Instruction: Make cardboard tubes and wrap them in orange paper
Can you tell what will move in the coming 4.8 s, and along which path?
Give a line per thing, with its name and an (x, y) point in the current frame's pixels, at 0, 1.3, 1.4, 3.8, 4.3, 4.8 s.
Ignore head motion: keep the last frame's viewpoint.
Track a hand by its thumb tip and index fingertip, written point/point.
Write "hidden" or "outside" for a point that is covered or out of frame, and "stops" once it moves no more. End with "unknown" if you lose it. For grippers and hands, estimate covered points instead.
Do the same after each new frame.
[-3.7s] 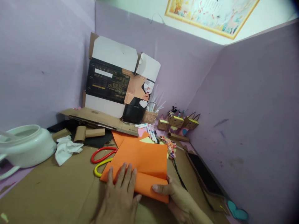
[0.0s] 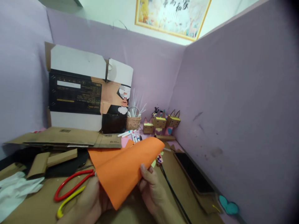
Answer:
orange paper sheet: (125, 169) (138, 166) (139, 166) (137, 107) (126, 129) (139, 139)
red and yellow handled scissors: (77, 189) (77, 189) (77, 189) (111, 194) (108, 190) (116, 189)
left hand: (115, 171)/(120, 166) (127, 187)/(127, 171) (126, 187)/(126, 172) (111, 214)/(120, 182) (104, 212)/(115, 176) (107, 208)/(117, 175)
right hand: (141, 164)/(138, 159) (151, 155)/(148, 154) (159, 153)/(153, 153) (139, 110)/(137, 109) (135, 137)/(135, 132) (143, 144)/(143, 139)

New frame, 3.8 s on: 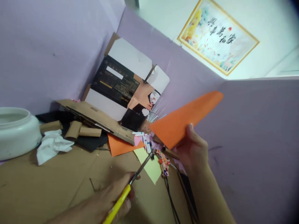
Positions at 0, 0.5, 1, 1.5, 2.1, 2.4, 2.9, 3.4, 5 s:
orange paper sheet: (185, 119) (162, 133) (169, 146) (168, 146) (168, 146) (165, 147) (161, 147) (152, 148) (143, 151)
red and yellow handled scissors: (130, 184) (133, 178) (133, 180) (131, 178) (131, 179) (130, 178) (130, 179) (129, 178) (129, 176)
left hand: (125, 200)/(136, 176) (125, 196)/(137, 169) (121, 194)/(132, 168) (119, 187)/(130, 168) (114, 188)/(130, 174) (115, 188)/(130, 171) (115, 187)/(129, 170) (114, 183)/(126, 168) (128, 182)/(128, 170)
right hand: (188, 123)/(182, 121) (172, 144)/(168, 138) (175, 153)/(172, 148) (174, 153)/(170, 147) (174, 153)/(171, 146) (168, 155)/(166, 145) (163, 157)/(161, 148) (159, 157)/(157, 149) (147, 164)/(142, 156)

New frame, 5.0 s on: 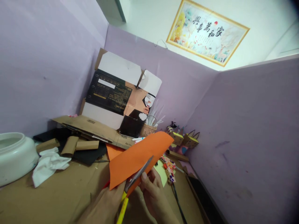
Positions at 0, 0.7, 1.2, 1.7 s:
left hand: (128, 196)/(127, 182) (121, 201)/(133, 181) (125, 193)/(132, 175) (124, 197)/(139, 177)

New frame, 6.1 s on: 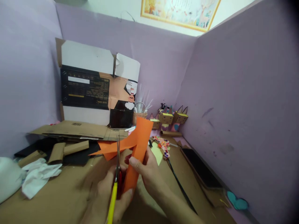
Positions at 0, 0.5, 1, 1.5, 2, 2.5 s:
orange paper sheet: (136, 149) (131, 141) (134, 139) (122, 140) (123, 142) (127, 144)
red and yellow handled scissors: hidden (128, 184) (125, 181) (121, 178) stops
right hand: (134, 156)/(134, 146) (148, 145)/(144, 141) (147, 146)/(145, 138) (134, 155)/(135, 144) (137, 154)/(138, 142) (139, 151)/(139, 143)

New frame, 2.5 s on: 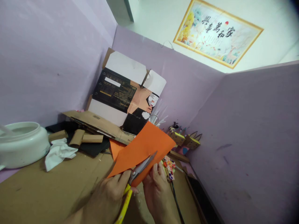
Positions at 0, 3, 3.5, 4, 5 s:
orange paper sheet: (144, 151) (151, 168) (146, 171) (146, 171) (147, 168)
red and yellow handled scissors: (130, 182) hidden (114, 179) (118, 181) hidden
right hand: (156, 163)/(155, 154) (155, 158)/(151, 158) (152, 159)/(151, 161) (151, 157)/(150, 159) (153, 156)/(152, 155)

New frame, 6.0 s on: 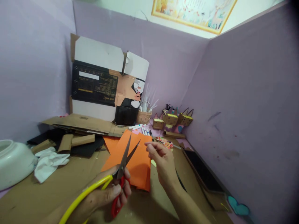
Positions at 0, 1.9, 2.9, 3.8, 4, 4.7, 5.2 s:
orange paper sheet: (133, 159) (127, 157) (136, 150) (134, 156) (135, 157) (138, 151) (133, 166)
red and yellow handled scissors: (116, 179) (100, 159) (113, 173) (114, 177) (113, 178) (109, 171) (107, 167)
left hand: (121, 184)/(127, 179) (109, 156)/(111, 152) (119, 180)/(124, 170) (117, 182)/(122, 184) (117, 183)/(121, 186) unknown
right hand: (148, 145)/(146, 144) (139, 156)/(145, 157) (149, 147)/(147, 151) (149, 155)/(146, 158) (150, 157)/(146, 160) (153, 149)/(150, 149) (136, 162)/(129, 159)

